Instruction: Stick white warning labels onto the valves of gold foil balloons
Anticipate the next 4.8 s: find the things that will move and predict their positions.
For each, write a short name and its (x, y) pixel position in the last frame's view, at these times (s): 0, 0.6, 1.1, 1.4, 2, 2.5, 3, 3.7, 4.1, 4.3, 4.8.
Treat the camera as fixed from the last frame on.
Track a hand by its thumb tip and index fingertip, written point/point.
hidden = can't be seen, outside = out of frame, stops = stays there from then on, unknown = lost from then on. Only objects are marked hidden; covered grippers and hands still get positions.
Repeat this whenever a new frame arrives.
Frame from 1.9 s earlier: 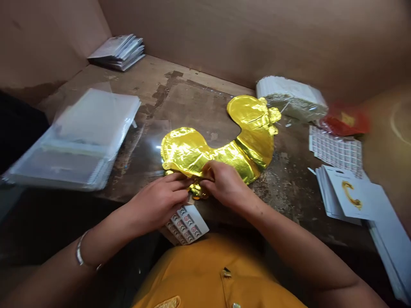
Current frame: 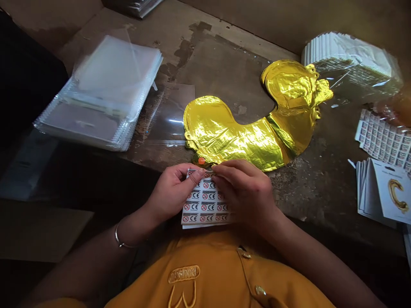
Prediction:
sheet of white warning labels: (207, 200) (205, 198) (200, 196) (208, 187) (206, 186) (205, 188) (204, 187) (204, 187) (204, 187) (203, 190) (206, 188)
small white warning label: hidden (208, 172) (211, 176) (227, 144) (212, 152) (208, 152) (207, 152) (208, 152) (206, 152) hidden hidden
left hand: (210, 171)/(207, 179) (207, 170)/(204, 178) (203, 171)/(205, 177) (199, 176)/(206, 176) (201, 175)/(206, 172) (199, 174)/(206, 170) (199, 174)/(205, 170) (199, 174)/(204, 171) (199, 173)/(204, 170) (200, 174)/(205, 172) (198, 170)/(202, 171)
right hand: (217, 177)/(212, 171) (217, 177)/(211, 166) (217, 184)/(212, 181) (230, 144)/(230, 147) (216, 149)/(217, 154) (214, 150)/(215, 155) (214, 151)/(216, 157) (214, 150)/(216, 156) (208, 150)/(218, 148) (230, 145)/(224, 140) (216, 157)/(212, 158)

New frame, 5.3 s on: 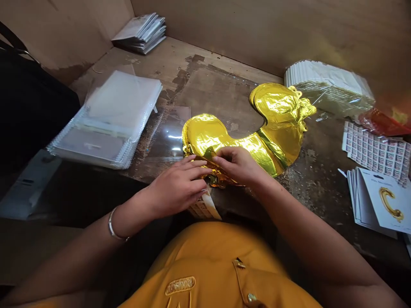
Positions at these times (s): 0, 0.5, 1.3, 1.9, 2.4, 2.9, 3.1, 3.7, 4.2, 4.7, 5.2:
sheet of white warning labels: (203, 205) (200, 205) (206, 203) (205, 212) (202, 210) (201, 212) (196, 213) (210, 206) stops
gold foil C balloon: (233, 145) (233, 153) (280, 118) stops
small white warning label: hidden hidden hidden (200, 189) (199, 189) (198, 188) (200, 193) (211, 167) (205, 166) stops
left hand: (204, 190)/(205, 189) (203, 187)/(207, 187) (202, 185)/(203, 186) (206, 196)/(205, 197) (206, 194)/(206, 196) (206, 193)/(204, 195) (203, 193)/(201, 194) (193, 191)/(202, 186) stops
right hand: (213, 160)/(216, 167) (242, 146)/(237, 149) (222, 200)/(223, 201) (208, 189)/(206, 183) (209, 195)/(203, 192) (208, 196)/(202, 195) (208, 199)/(204, 199) (214, 163)/(215, 165) (209, 163)/(210, 167) stops

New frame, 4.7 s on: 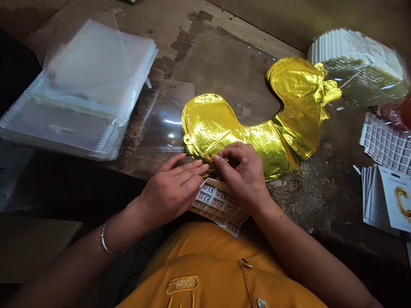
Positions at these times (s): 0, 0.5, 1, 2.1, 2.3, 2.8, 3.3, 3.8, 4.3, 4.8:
sheet of white warning labels: (215, 205) (214, 205) (214, 205) (217, 203) (220, 203) (227, 210) (237, 215) (233, 207) (237, 204) (279, 200)
gold foil C balloon: (241, 136) (241, 136) (241, 136) (247, 138) (250, 135) (249, 132) (252, 132) (241, 132) (297, 103) (304, 99)
left hand: (199, 185)/(206, 180) (198, 185)/(205, 181) (198, 185)/(206, 179) (193, 182)/(197, 182) (194, 181)/(198, 181) (204, 185)/(206, 185) (217, 189)/(216, 188) (221, 183)/(215, 184) (219, 180)/(223, 184) (235, 180)/(222, 180)
right hand: (216, 156)/(216, 160) (215, 156)/(217, 161) (212, 157)/(222, 154) (220, 159)/(226, 168) (220, 148)/(232, 164) (213, 146)/(225, 160) (221, 136)/(235, 152) (236, 164)/(232, 155) (344, 90)/(338, 88) (375, 203)/(320, 187)

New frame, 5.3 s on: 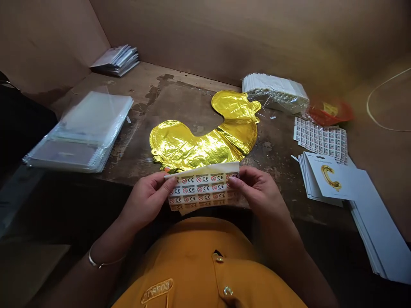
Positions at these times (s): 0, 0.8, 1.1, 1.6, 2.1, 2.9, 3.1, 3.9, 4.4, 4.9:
sheet of white warning labels: (203, 187) (204, 191) (200, 189) (196, 195) (196, 197) (192, 199) (189, 198) (168, 205) (160, 205) (162, 190)
small white warning label: hidden hidden hidden hidden hidden hidden hidden (191, 178) (187, 176) (174, 160)
left hand: (177, 177)/(176, 182) (187, 189)/(181, 183) (184, 186)/(180, 177) (181, 190)/(176, 190) (182, 187)/(174, 193) (190, 191)/(189, 194) (188, 190)/(189, 192) (179, 186)/(180, 190) (175, 183)/(174, 189) (162, 181)/(165, 185)
right hand: (228, 178)/(228, 181) (226, 189)/(232, 169) (221, 193)/(219, 178) (224, 189)/(223, 191) (220, 182)/(220, 192) (205, 190)/(203, 189) (203, 189)/(202, 191) (196, 185)/(190, 182) (193, 185)/(184, 185) (175, 156)/(177, 160)

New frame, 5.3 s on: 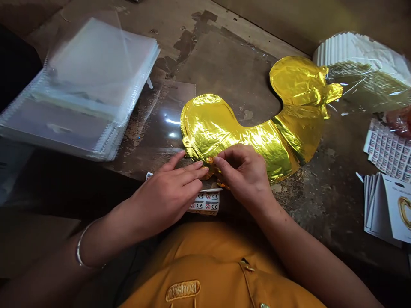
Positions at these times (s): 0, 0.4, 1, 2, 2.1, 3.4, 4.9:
sheet of white warning labels: (196, 201) (196, 201) (196, 200) (198, 199) (202, 204) (207, 203) (206, 199)
gold foil C balloon: (240, 137) (240, 137) (240, 137) (244, 136) (242, 134) (246, 131) (283, 100)
left hand: (196, 190)/(200, 192) (197, 190)/(200, 192) (196, 190)/(200, 192) (192, 187)/(189, 190) (200, 189)/(197, 192) (208, 184)/(206, 185) (207, 183)/(213, 182)
right hand: (216, 157)/(218, 162) (214, 157)/(216, 162) (211, 158)/(217, 158) (219, 152)/(231, 168) (222, 147)/(233, 164) (221, 139)/(229, 156) (302, 111)/(306, 110)

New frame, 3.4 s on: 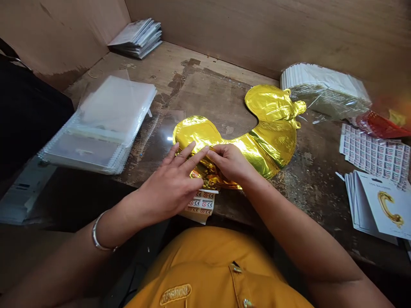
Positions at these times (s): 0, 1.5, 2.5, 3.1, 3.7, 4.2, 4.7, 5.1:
sheet of white warning labels: (196, 204) (196, 202) (198, 211) (183, 231) (178, 234) (192, 206) stops
gold foil C balloon: (225, 144) (254, 118) (272, 118) stops
small white warning label: hidden hidden hidden (204, 204) (205, 202) (203, 170) (196, 168) (196, 167)
left hand: (196, 188)/(195, 189) (196, 188)/(203, 187) (197, 201)/(196, 201) (198, 207)/(200, 209) (201, 205)/(200, 209) (187, 195)/(190, 197) stops
right hand: (205, 151)/(213, 164) (268, 125)/(270, 125) (212, 202)/(216, 205) (210, 206)/(208, 198) (213, 216)/(203, 213) (208, 167)/(208, 169) (199, 167)/(200, 172) (200, 164)/(201, 169)

